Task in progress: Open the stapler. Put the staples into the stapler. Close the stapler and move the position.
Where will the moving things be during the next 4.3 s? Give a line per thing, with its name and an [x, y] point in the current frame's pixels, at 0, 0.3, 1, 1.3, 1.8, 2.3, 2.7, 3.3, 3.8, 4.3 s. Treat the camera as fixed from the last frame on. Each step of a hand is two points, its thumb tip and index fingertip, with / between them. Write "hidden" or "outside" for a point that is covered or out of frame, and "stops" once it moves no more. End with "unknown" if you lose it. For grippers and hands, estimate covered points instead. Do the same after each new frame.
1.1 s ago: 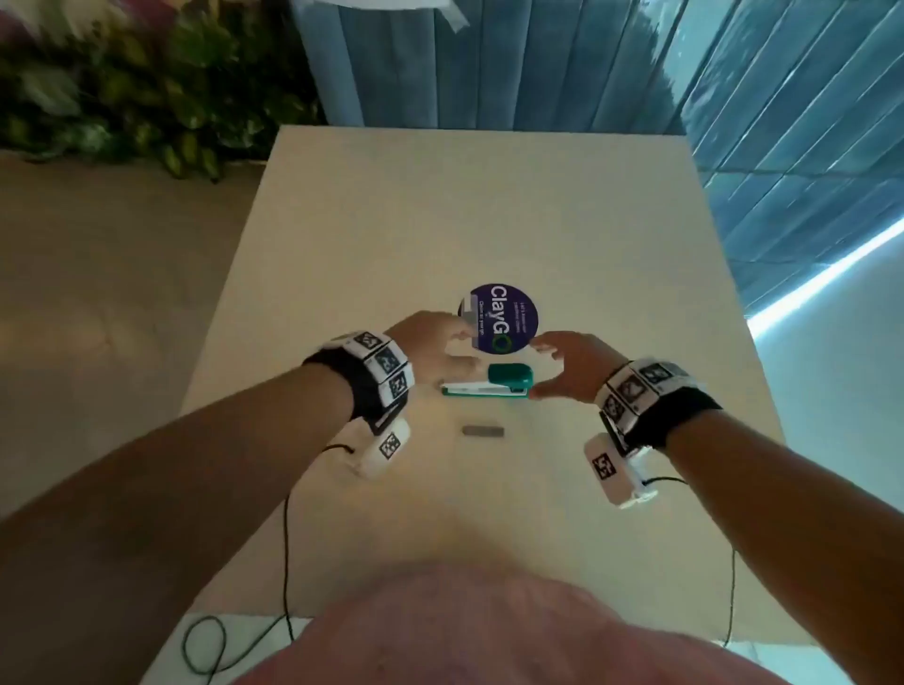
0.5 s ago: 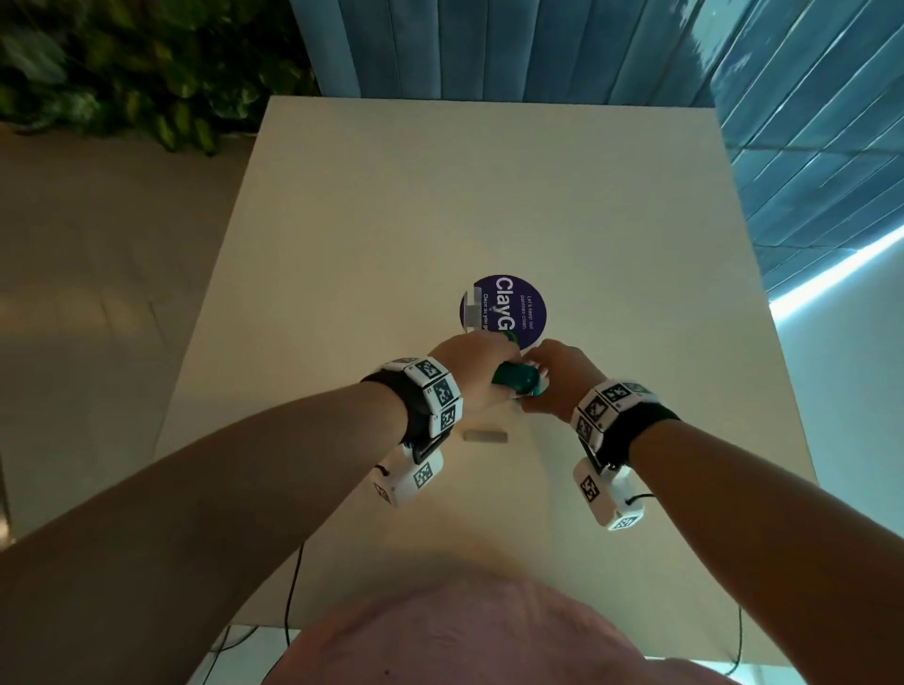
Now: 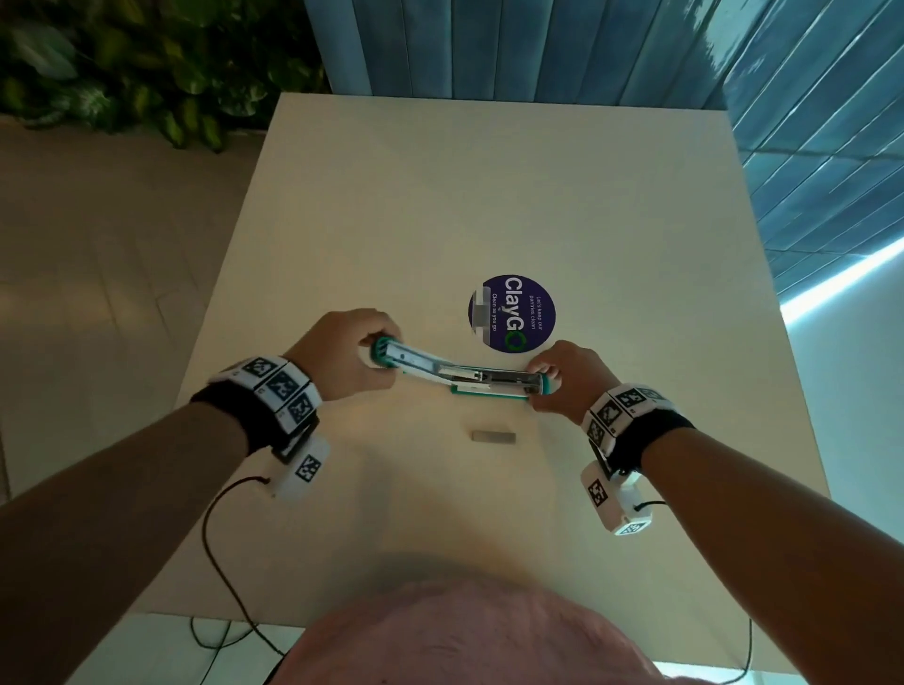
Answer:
strip of metal staples: [493, 436] [493, 436] [497, 397] [498, 379] [513, 376] [509, 377] [509, 378] [502, 381] [515, 382] [515, 382]
left hand: [394, 377]/[399, 348] [386, 392]/[393, 370] [387, 391]/[392, 369] [384, 392]/[392, 368] [385, 391]/[392, 370] [385, 391]/[391, 369] [385, 391]/[391, 369] [387, 391]/[389, 369] [388, 392]/[389, 363] [405, 376]/[408, 344]
right hand: [528, 403]/[527, 375] [530, 402]/[529, 374] [486, 445]/[484, 434] [492, 388]/[493, 387] [501, 375]/[499, 376] [498, 376]/[495, 371] [497, 378]/[494, 376] [502, 383]/[483, 378] [526, 411]/[529, 367] [532, 408]/[529, 373]

